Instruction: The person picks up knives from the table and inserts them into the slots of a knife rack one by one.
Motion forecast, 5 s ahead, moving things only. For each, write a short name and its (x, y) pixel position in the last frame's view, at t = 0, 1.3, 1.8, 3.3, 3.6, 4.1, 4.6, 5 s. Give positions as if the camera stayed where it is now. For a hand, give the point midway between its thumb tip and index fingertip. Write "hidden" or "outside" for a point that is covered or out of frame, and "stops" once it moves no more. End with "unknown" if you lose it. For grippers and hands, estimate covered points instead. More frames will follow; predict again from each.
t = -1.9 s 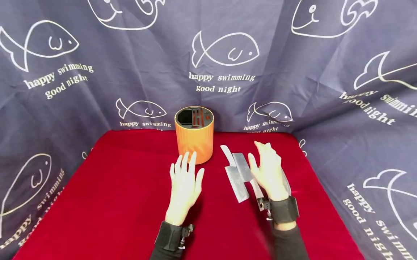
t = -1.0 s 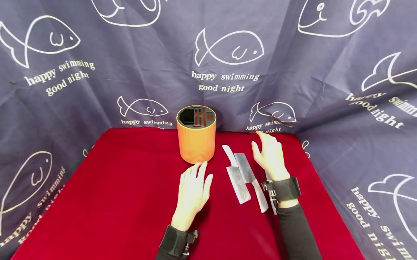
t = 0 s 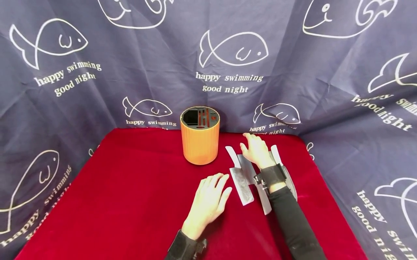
cleaver with white handle: (239, 175) (239, 175) (239, 175) (239, 175) (240, 175) (241, 172) (242, 169) (243, 165)
left hand: (228, 185) (236, 195) (238, 199) (236, 198) (234, 197) (229, 192) (227, 189) (225, 186)
right hand: (242, 140) (231, 146) (231, 154) (232, 154) (233, 154) (238, 150) (240, 145) (242, 142)

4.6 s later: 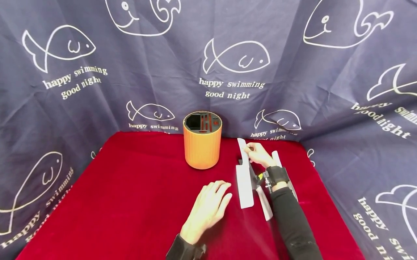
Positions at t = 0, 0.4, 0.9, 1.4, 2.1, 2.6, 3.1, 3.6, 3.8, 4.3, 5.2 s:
cleaver with white handle: (244, 173) (245, 168) (244, 164) (243, 157) (242, 154) (242, 151) (242, 146) (238, 144) (236, 143) (234, 137) (231, 140)
left hand: (229, 193) (227, 190) (225, 189) (224, 187) (223, 183) (221, 176) (224, 164) (228, 157) (230, 155) (230, 152) (229, 151)
right hand: (242, 150) (243, 147) (246, 142) (251, 137) (248, 137) (247, 135) (247, 133) (243, 134) (240, 134) (233, 139) (229, 146)

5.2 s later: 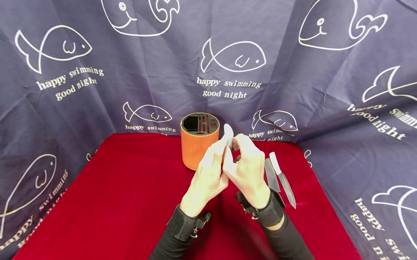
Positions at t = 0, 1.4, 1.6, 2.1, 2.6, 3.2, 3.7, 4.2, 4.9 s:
cleaver with white handle: (228, 142) (223, 143) (222, 149) (221, 148) (219, 146) (216, 143) (214, 141) (209, 137) (205, 123)
left hand: (226, 153) (221, 153) (221, 152) (221, 150) (219, 148) (217, 144) (214, 142) (208, 138) (203, 121)
right hand: (227, 148) (222, 149) (229, 142) (231, 129) (217, 126) (214, 128) (212, 128) stops

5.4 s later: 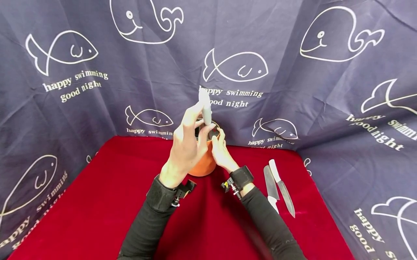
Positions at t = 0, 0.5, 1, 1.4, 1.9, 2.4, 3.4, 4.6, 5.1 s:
left hand: (206, 116) (204, 107) (205, 105) (205, 105) (207, 108) (208, 115) unknown

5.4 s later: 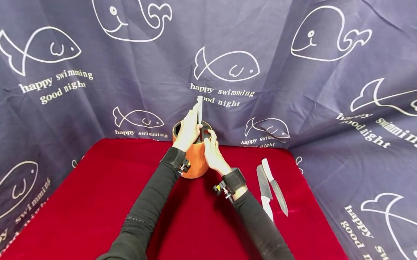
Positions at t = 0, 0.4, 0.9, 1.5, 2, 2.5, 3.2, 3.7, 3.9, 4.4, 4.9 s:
right hand: (204, 135) (204, 135) (204, 133) (207, 125) (212, 125) (216, 132) (234, 149) (245, 159) (250, 164) (257, 171) (260, 172)

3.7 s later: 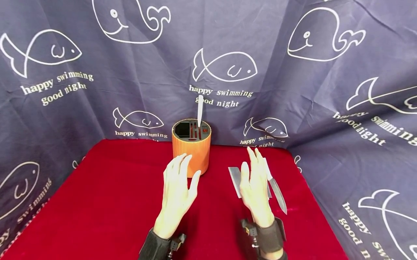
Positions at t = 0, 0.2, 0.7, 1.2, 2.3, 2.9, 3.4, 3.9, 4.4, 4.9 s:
left hand: (193, 166) (192, 171) (193, 178) (193, 179) (219, 197) (232, 211) (237, 220) stops
right hand: (244, 158) (248, 162) (255, 169) (258, 171) (255, 187) (251, 199) (249, 209) (251, 208) (249, 207) (245, 205)

